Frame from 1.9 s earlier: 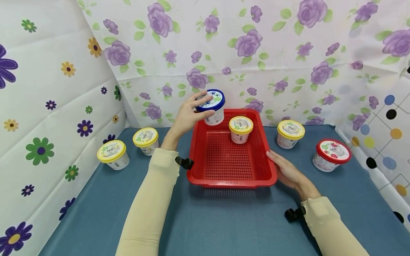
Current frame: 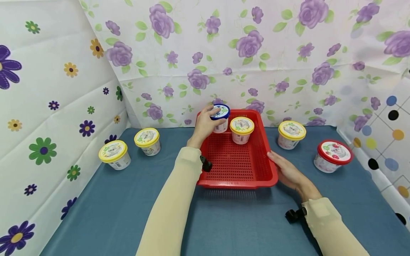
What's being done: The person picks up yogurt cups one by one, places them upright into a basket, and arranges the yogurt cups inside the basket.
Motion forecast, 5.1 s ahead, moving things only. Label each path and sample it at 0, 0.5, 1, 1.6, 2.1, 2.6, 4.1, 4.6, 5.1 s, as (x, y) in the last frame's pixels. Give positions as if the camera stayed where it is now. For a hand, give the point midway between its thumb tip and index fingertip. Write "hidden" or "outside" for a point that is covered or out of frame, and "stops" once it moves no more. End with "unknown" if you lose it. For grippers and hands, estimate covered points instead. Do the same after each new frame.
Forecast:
yogurt cup with blue lid: (220, 118) (219, 122) (218, 126) (217, 130) stops
left hand: (220, 113) (219, 118) (220, 121) (219, 124) (218, 125) (220, 127) (219, 116) (212, 112) (206, 108)

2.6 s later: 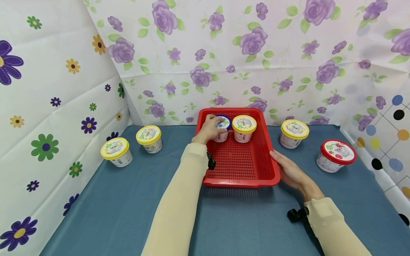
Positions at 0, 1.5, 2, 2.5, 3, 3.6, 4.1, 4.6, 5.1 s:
left hand: (222, 125) (222, 114) (214, 110) (208, 106) (197, 108) (187, 115) (183, 117) (178, 120) (173, 122)

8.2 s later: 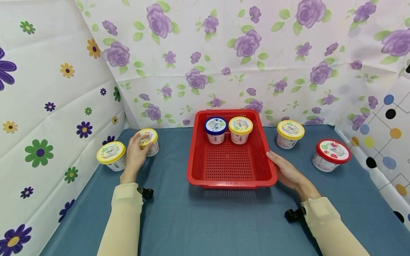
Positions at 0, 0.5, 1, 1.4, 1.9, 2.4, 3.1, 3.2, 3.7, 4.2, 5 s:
yogurt cup with yellow lid: (148, 142) (148, 142) (147, 143) (148, 142) (148, 142) (151, 139) (155, 134) (156, 134) (160, 131) (163, 128) (169, 123)
left hand: (150, 139) (150, 140) (150, 140) (150, 140) (151, 140) (153, 136) (158, 133) (158, 133) (162, 130) (164, 128) (170, 124)

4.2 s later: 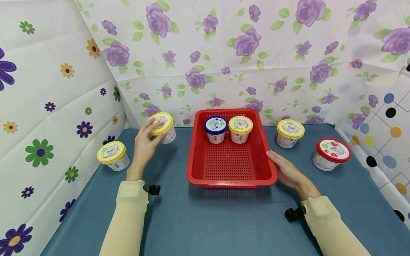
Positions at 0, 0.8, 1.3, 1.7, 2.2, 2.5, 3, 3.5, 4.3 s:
yogurt cup with yellow lid: (163, 127) (169, 122) (175, 120) (181, 117) (189, 116) (194, 116) (203, 116) (207, 115) (216, 114)
left hand: (164, 128) (170, 124) (176, 122) (182, 120) (189, 118) (194, 118) (202, 118) (206, 117) (215, 116)

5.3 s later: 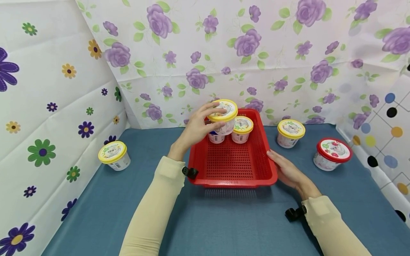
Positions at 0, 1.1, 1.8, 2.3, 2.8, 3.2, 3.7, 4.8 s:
yogurt cup with yellow lid: (223, 117) (232, 122) (238, 127) (240, 136) (243, 141) (243, 145) (244, 148) (240, 149)
left hand: (223, 118) (232, 124) (237, 128) (241, 136) (242, 142) (242, 146) (244, 149) (238, 148)

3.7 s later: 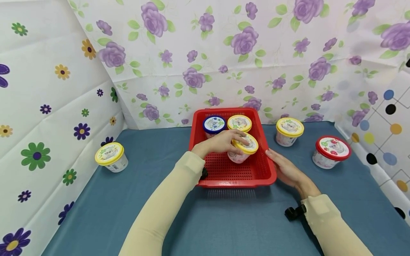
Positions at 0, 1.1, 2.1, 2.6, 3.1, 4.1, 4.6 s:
left hand: (242, 149) (236, 148) (240, 148) (240, 148) (238, 149) (228, 131) (208, 120)

